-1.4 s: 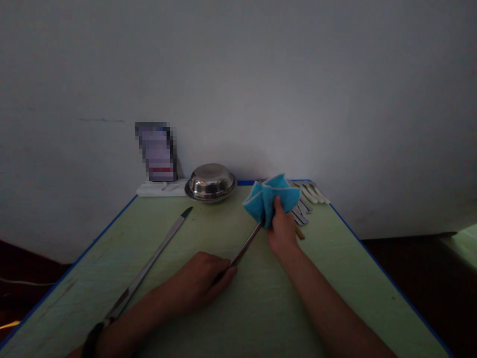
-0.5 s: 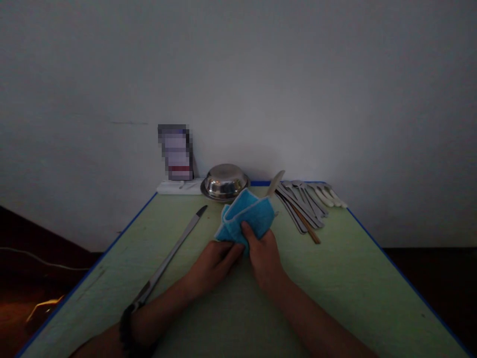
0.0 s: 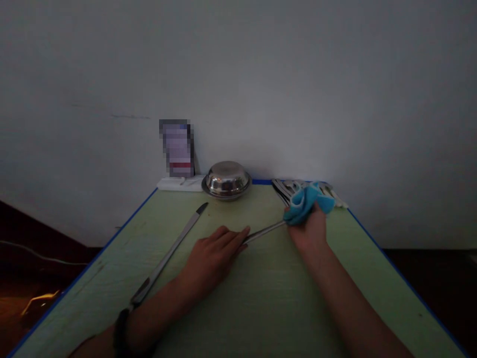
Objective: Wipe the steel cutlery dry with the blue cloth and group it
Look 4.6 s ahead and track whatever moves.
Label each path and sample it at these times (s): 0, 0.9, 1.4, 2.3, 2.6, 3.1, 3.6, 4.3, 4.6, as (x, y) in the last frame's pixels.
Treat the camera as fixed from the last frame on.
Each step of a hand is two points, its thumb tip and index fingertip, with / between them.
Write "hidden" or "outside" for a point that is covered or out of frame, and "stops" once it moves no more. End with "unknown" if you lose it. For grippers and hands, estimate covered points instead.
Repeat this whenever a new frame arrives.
blue cloth: (307, 202) (314, 203) (314, 200) (286, 197) (257, 232) stops
steel table knife: (276, 226) (279, 232) (277, 226) (256, 195) (265, 201) (296, 189) (292, 204) (291, 205) hidden
left hand: (245, 249)/(251, 230) (251, 257)/(257, 242) (243, 247)/(244, 256) (230, 223)/(236, 228) (233, 227)/(237, 242) (253, 241)/(262, 238) (252, 246)/(262, 238) (253, 248)/(261, 240) (237, 231)/(241, 223)
right hand: (309, 195)/(306, 198) (320, 193)/(311, 200) (317, 196)/(309, 194) (282, 200)/(274, 199) (266, 213)/(270, 199) (296, 182)/(287, 189) (293, 197)/(290, 195) (290, 198)/(291, 194) (268, 209)/(271, 199)

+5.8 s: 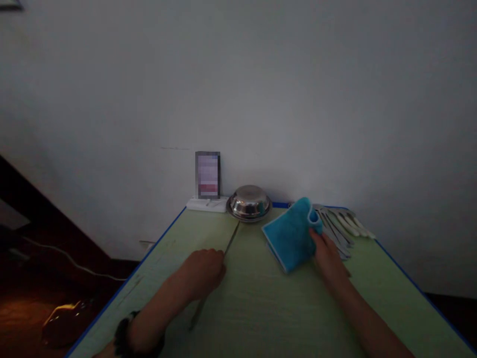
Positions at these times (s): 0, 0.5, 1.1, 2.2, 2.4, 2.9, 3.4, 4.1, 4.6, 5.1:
blue cloth: (291, 236) (292, 236) (292, 237) (313, 227) (315, 225) (305, 228) (317, 222) (324, 246) (316, 256) (343, 213)
steel table knife: (219, 266) (258, 263) (275, 274) (288, 264) (289, 256) (278, 254) (275, 248) (267, 247) (268, 249) (270, 262)
left hand: (221, 265)/(218, 266) (261, 257)/(264, 267) (278, 283)/(279, 287) (276, 280)/(279, 285) (275, 277)/(278, 277) (266, 272)/(270, 260) (267, 266)/(269, 259) (264, 259)/(264, 257) (265, 259)/(265, 258) (271, 268)/(271, 275)

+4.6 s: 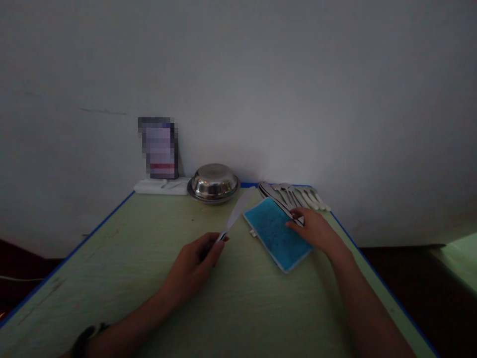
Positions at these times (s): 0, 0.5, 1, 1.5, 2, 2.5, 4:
blue cloth: (277, 233) (303, 190) (252, 226) (264, 250) (288, 197) (260, 212) (298, 215)
steel table knife: (224, 233) (227, 245) (233, 249) (238, 254) (235, 234) (246, 247) (273, 245)
left hand: (224, 242)/(226, 241) (230, 250)/(232, 256) (230, 255)/(238, 260) (232, 264)/(239, 259) (226, 249)/(229, 246) (237, 267)/(242, 268) (238, 291)/(249, 294)
right hand: (287, 222)/(289, 212) (308, 196)/(306, 189) (277, 214)/(266, 214) (259, 244)/(256, 233) (302, 195)/(293, 192) (265, 213)/(256, 214) (299, 205)/(299, 217)

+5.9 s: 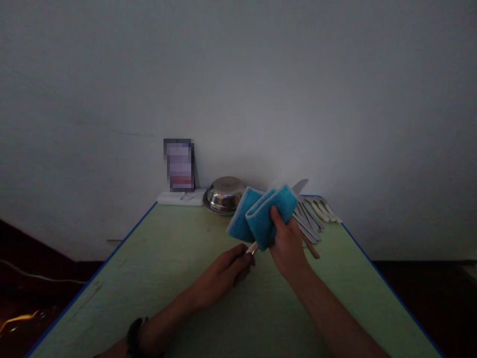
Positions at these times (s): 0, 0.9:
blue cloth: (262, 215) (276, 161)
steel table knife: (267, 230) (250, 187)
left hand: (253, 253)/(252, 267) (217, 208)/(215, 221)
right hand: (274, 205)/(268, 209) (289, 157)/(281, 153)

